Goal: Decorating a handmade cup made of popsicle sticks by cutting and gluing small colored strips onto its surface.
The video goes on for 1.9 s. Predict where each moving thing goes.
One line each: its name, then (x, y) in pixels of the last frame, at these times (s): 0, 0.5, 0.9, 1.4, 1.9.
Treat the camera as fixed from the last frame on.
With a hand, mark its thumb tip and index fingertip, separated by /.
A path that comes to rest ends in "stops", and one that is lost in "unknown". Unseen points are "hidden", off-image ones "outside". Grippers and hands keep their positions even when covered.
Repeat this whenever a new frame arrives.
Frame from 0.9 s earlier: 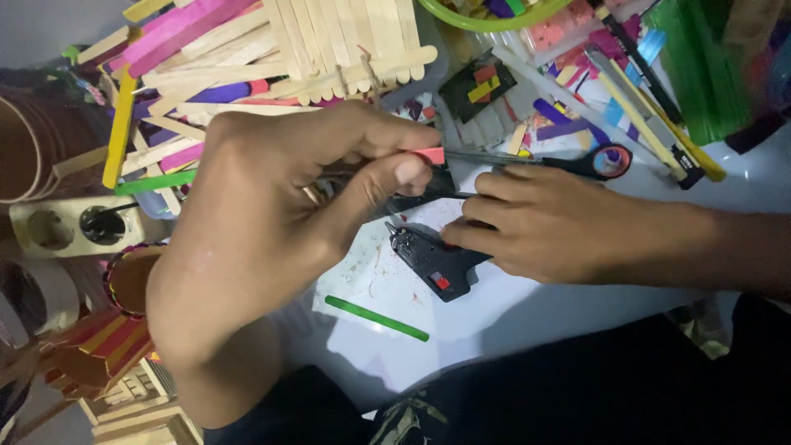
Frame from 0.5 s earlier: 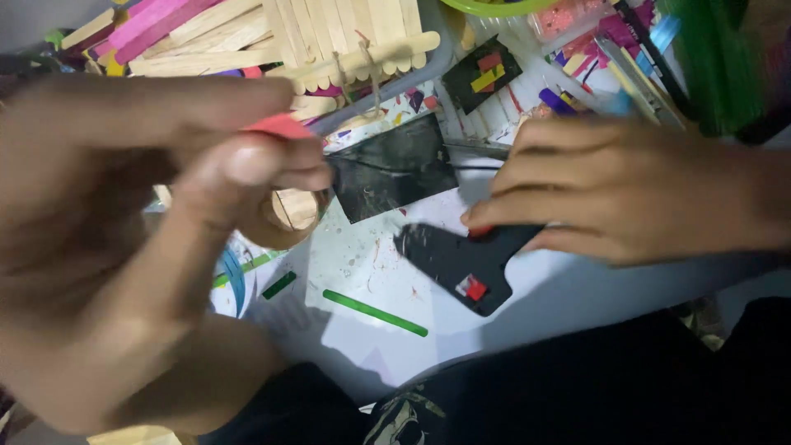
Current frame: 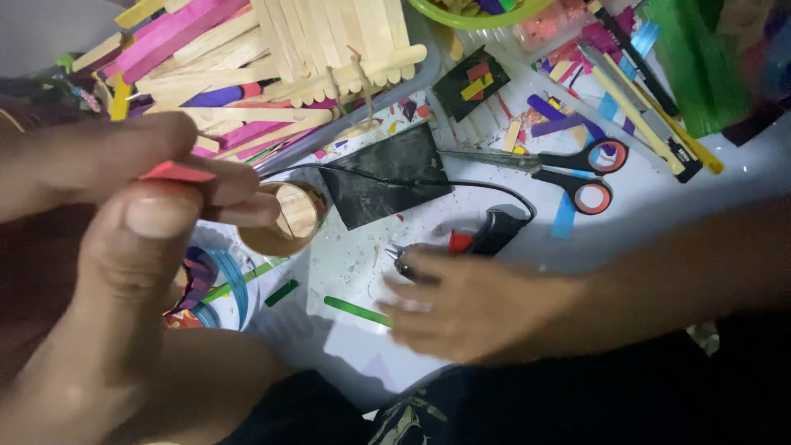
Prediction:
small red stick piece: (177, 173) (233, 142) (159, 168) (385, 139) hidden
long green popsicle stick: (374, 316) (387, 353) (369, 384) (498, 206) (520, 150)
left hand: (186, 113)/(189, 108) (186, 193)/(189, 188) (241, 277)/(236, 278) (386, 161)/(400, 119) (416, 138)/(410, 148)
right hand: (410, 344)/(389, 333) (411, 349)/(422, 359) (390, 350)/(402, 351) (478, 206)/(438, 96) (494, 146)/(500, 70)

